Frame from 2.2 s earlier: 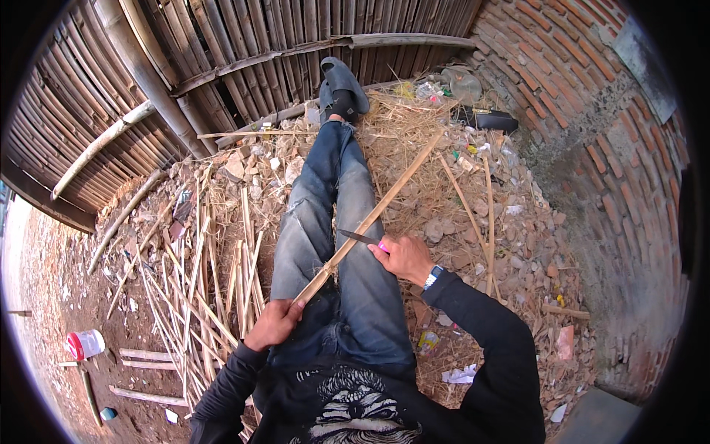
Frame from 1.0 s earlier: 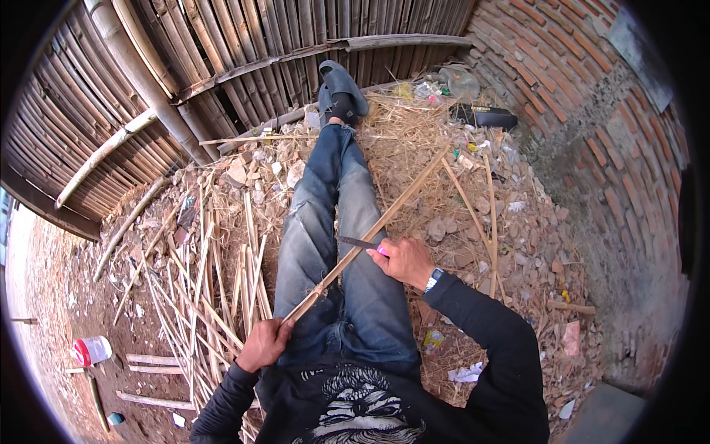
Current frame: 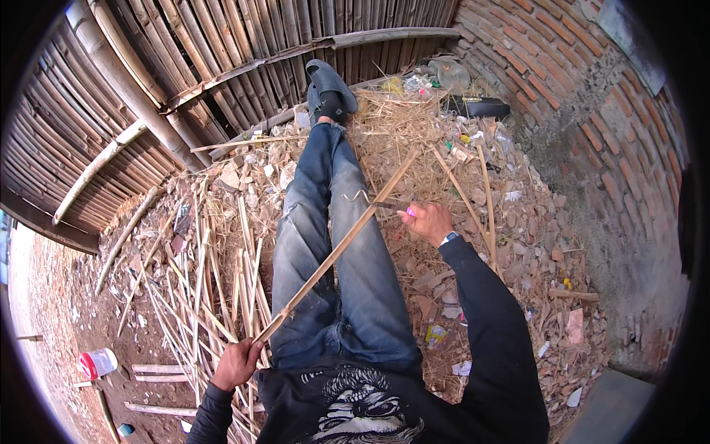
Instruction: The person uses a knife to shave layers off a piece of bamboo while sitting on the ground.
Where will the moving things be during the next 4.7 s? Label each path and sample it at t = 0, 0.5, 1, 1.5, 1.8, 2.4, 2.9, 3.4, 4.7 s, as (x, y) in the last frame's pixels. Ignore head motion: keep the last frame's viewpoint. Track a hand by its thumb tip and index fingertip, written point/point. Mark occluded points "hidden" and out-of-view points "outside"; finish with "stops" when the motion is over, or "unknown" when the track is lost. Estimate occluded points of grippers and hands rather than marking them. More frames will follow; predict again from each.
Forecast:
long bamboo strip: (335, 254) (326, 261) (305, 277) (321, 262) (316, 260) (316, 263) (329, 254) (332, 252) (352, 227)
knife with pink handle: (404, 210) (403, 204) (489, 171) (405, 214) (419, 195) (416, 185) (407, 202) (417, 190) (386, 213)
left hand: (262, 342)/(254, 354) (246, 351)/(239, 361) (220, 366)/(210, 376) (230, 350)/(221, 359) (227, 347)/(219, 355) (229, 347)/(220, 354) (244, 341)/(234, 351) (244, 335)/(237, 345) (291, 295)/(283, 305)
right hand: (394, 216)/(410, 218) (409, 195)/(423, 200) (485, 170)/(491, 185) (402, 215)/(416, 221) (416, 196)/(428, 204) (424, 183)/(425, 191) (416, 199)/(416, 208) (414, 193)/(414, 205) (388, 216)/(391, 225)

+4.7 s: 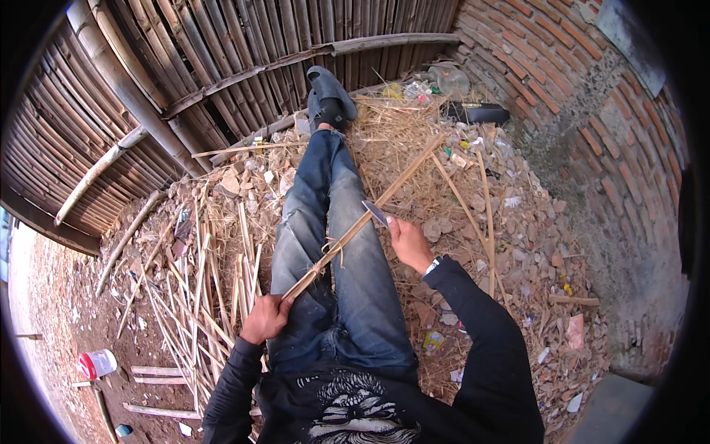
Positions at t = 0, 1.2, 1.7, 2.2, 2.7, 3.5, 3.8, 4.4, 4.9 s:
long bamboo strip: (351, 233) (368, 223) (369, 217) (368, 216) (368, 222) (364, 228) (363, 213) (343, 246) (362, 224)
knife with pink handle: (385, 220) (398, 201) (368, 237) (375, 215) (368, 229) (359, 249) (389, 235) (426, 186) (374, 218)
left hand: (289, 300)/(281, 310) (316, 284)/(305, 294) (323, 276)/(314, 290) (327, 278)/(318, 289) (326, 283)/(321, 281) (328, 283)/(324, 284) (322, 279)/(318, 282) (271, 312)/(270, 309) (304, 286)/(298, 290)
right hand: (387, 223)/(390, 232) (399, 203)/(400, 219) (375, 229)/(383, 241) (373, 223)/(380, 246) (350, 246)/(364, 244) (362, 252)/(366, 251) (379, 242)/(388, 245) (426, 185)/(425, 199) (381, 218)/(383, 231)

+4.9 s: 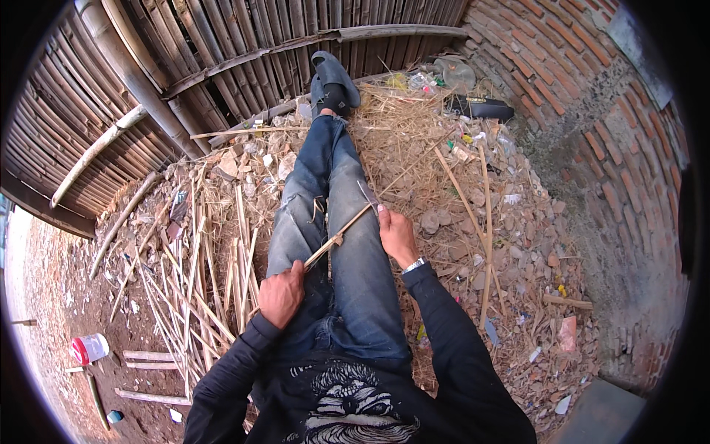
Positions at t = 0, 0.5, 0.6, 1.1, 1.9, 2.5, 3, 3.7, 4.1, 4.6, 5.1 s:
long bamboo strip: (363, 211) (371, 201) (375, 200) (369, 206) (365, 213) (345, 225) (361, 213) (369, 205) (381, 196) (374, 202) (349, 221)
knife with pink handle: (375, 205) (371, 223) (385, 213) (366, 221) (419, 196) (404, 193) (371, 210) (376, 199) (389, 197) (426, 177) (440, 162)
left hand: (301, 272)/(295, 275) (316, 258)/(311, 261) (316, 260)/(310, 263) (316, 261)/(315, 258) (295, 272)/(288, 273) (250, 294)/(250, 291) (303, 260)/(299, 261) (297, 267)/(298, 255) (295, 274)/(297, 254) (270, 288)/(273, 275) (234, 312)/(235, 306)
right hand: (382, 206)/(384, 220) (378, 213)/(383, 237) (384, 203)/(385, 228) (360, 232)/(375, 233) (416, 196)/(417, 208) (408, 192)/(407, 207) (374, 209)/(378, 226) (363, 207)/(371, 219) (367, 205)/(375, 212) (403, 175)/(400, 186) (429, 165)/(424, 181)

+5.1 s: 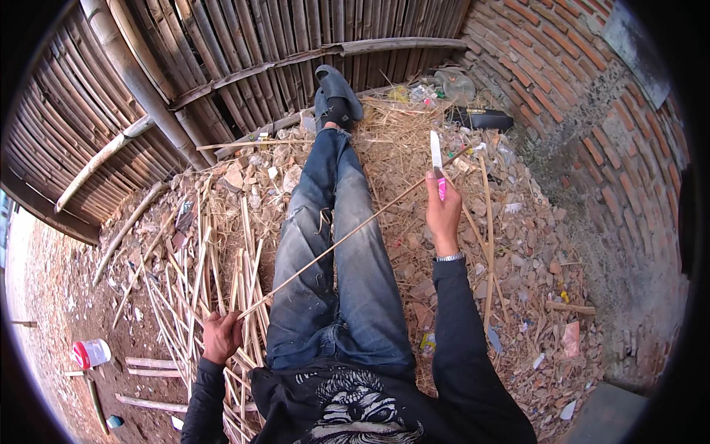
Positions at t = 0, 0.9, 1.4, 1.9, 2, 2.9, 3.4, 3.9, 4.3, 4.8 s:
long bamboo strip: (353, 232) (341, 274) (339, 267) (345, 262) (349, 260) (347, 250) (325, 269) (327, 263) (321, 264) (317, 271)
knife with pink handle: (439, 173) (452, 207) (386, 247) (385, 254) (361, 277) (378, 252) (442, 203) (369, 253) (398, 212) (422, 201)
left hand: (239, 321)/(241, 314) (225, 348)/(222, 345) (237, 343)/(233, 341) (237, 345)/(239, 332) (244, 343)/(247, 329) (263, 340)/(262, 331) (224, 360)/(224, 353) (222, 356)/(222, 345) (223, 353)/(221, 350) (223, 349)/(219, 347)
right hand: (429, 177)/(425, 192) (446, 207)/(453, 222) (388, 248)/(403, 258) (386, 254)/(401, 265) (363, 273)/(381, 281) (372, 257)/(388, 265) (441, 202)/(450, 217) (368, 247)/(385, 260) (392, 214)/(407, 220) (410, 198)/(425, 206)

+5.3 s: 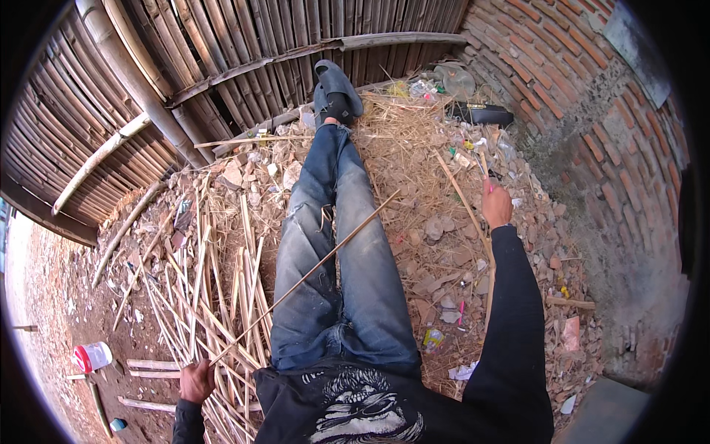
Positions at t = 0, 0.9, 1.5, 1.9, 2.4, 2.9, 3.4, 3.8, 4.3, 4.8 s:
long bamboo strip: (307, 275) (311, 269) (312, 267) (319, 262) (320, 261) (324, 248) (327, 249) (332, 242) (335, 237) (339, 232)
knife with pink handle: (488, 181) (416, 193) (397, 208) (415, 191) (400, 202) (400, 201) (407, 202) (382, 225) (393, 200) (368, 225)
left hand: (209, 367)/(207, 367) (208, 355)/(209, 343) (214, 355)/(214, 344) (222, 351)/(223, 341) (225, 352)/(226, 343) (228, 339)/(228, 331) (229, 340)/(230, 332) (234, 337)/(236, 330) (241, 334)/(240, 330) (245, 328)/(244, 326)
right hand: (482, 178)/(486, 193) (420, 195)/(419, 207) (407, 204)/(407, 213) (410, 198)/(409, 206) (401, 205)/(400, 213) (408, 200)/(407, 208) (413, 201)/(414, 214) (383, 224)/(390, 243) (405, 194)/(404, 204) (381, 213)/(387, 227)

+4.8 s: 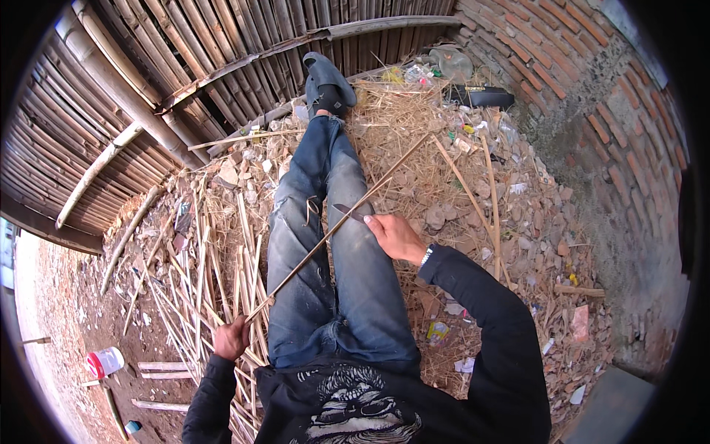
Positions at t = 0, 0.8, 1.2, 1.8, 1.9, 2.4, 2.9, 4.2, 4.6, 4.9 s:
long bamboo strip: (337, 226) (359, 200) (365, 198) (362, 193) (367, 192) (370, 181) (358, 174) (368, 188) (376, 193) (372, 194)
knife with pink handle: (364, 219) (363, 224) (366, 232) (386, 199) (393, 192) (430, 225) (375, 198) (376, 209) (361, 238) (360, 223)
left hand: (246, 327)/(245, 325) (308, 277)/(305, 283) (316, 268)/(314, 276) (319, 268)/(319, 271) (321, 270)/(320, 268) (329, 272)/(323, 263) (311, 273)/(305, 269) (321, 257)/(329, 267) (312, 261)/(324, 286) (311, 262)/(321, 286)
right hand: (377, 206)/(384, 220) (365, 222)/(373, 236) (368, 223)/(382, 242) (391, 199)/(392, 221) (392, 197)/(393, 218) (446, 194)/(437, 211) (368, 203)/(371, 194) (355, 219)/(357, 227) (357, 228)/(353, 228) (350, 220)/(358, 225)

